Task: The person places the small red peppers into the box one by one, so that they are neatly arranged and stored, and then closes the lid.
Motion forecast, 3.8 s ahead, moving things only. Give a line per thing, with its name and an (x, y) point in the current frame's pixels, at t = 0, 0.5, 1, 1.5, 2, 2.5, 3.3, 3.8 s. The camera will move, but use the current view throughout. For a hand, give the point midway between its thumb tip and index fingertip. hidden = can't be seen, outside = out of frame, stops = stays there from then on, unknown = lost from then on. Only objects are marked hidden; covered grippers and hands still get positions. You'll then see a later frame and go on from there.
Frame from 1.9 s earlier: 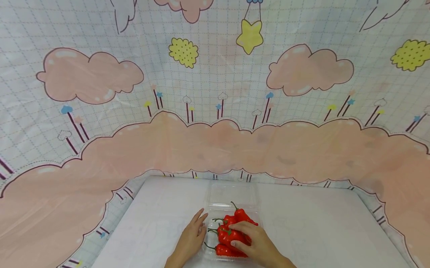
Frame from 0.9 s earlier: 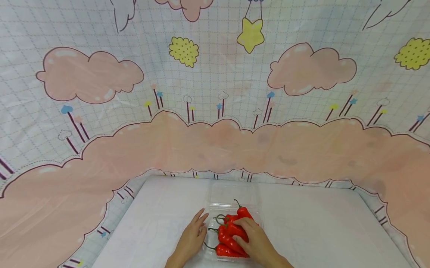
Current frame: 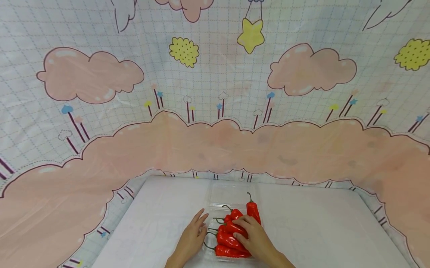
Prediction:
small red pepper: (253, 211) (252, 210) (253, 213) (248, 216) (242, 211) (238, 213) (236, 214) (234, 214)
right hand: (228, 229) (233, 227) (245, 211) (237, 215) (230, 225) (226, 231) (224, 233) (227, 236)

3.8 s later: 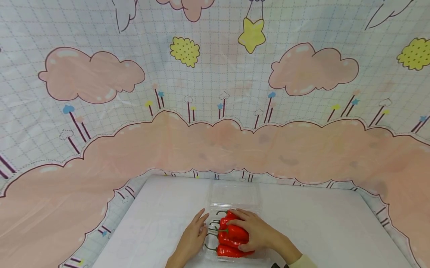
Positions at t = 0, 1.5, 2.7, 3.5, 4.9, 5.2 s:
small red pepper: (234, 214) (245, 217) stops
right hand: (228, 236) (247, 210) (258, 195) (257, 199) (257, 194) (257, 193)

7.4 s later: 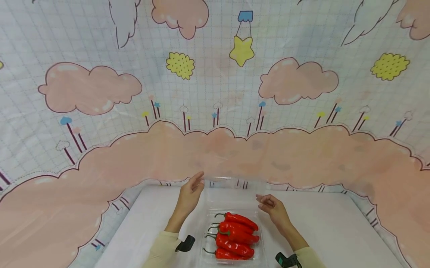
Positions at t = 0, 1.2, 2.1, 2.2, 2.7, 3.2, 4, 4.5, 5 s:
clear plastic clamshell box: (232, 229) (232, 230) (232, 229) (232, 228) (233, 226) (232, 223) (233, 218) stops
left hand: (199, 177) (199, 188) (197, 195) (197, 197) (198, 202) (199, 208) (202, 217) (202, 220) (202, 222)
right hand: (255, 203) (262, 192) (262, 197) (263, 198) (262, 202) (258, 209) (255, 217) (254, 223) (255, 226)

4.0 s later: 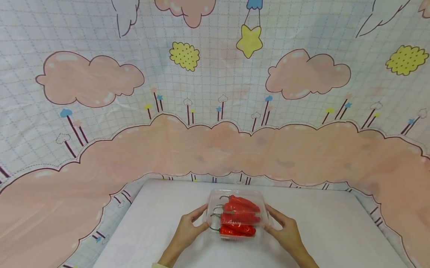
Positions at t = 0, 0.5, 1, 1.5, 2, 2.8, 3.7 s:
right hand: (258, 214) (258, 219) (258, 223) (260, 222) (262, 225) stops

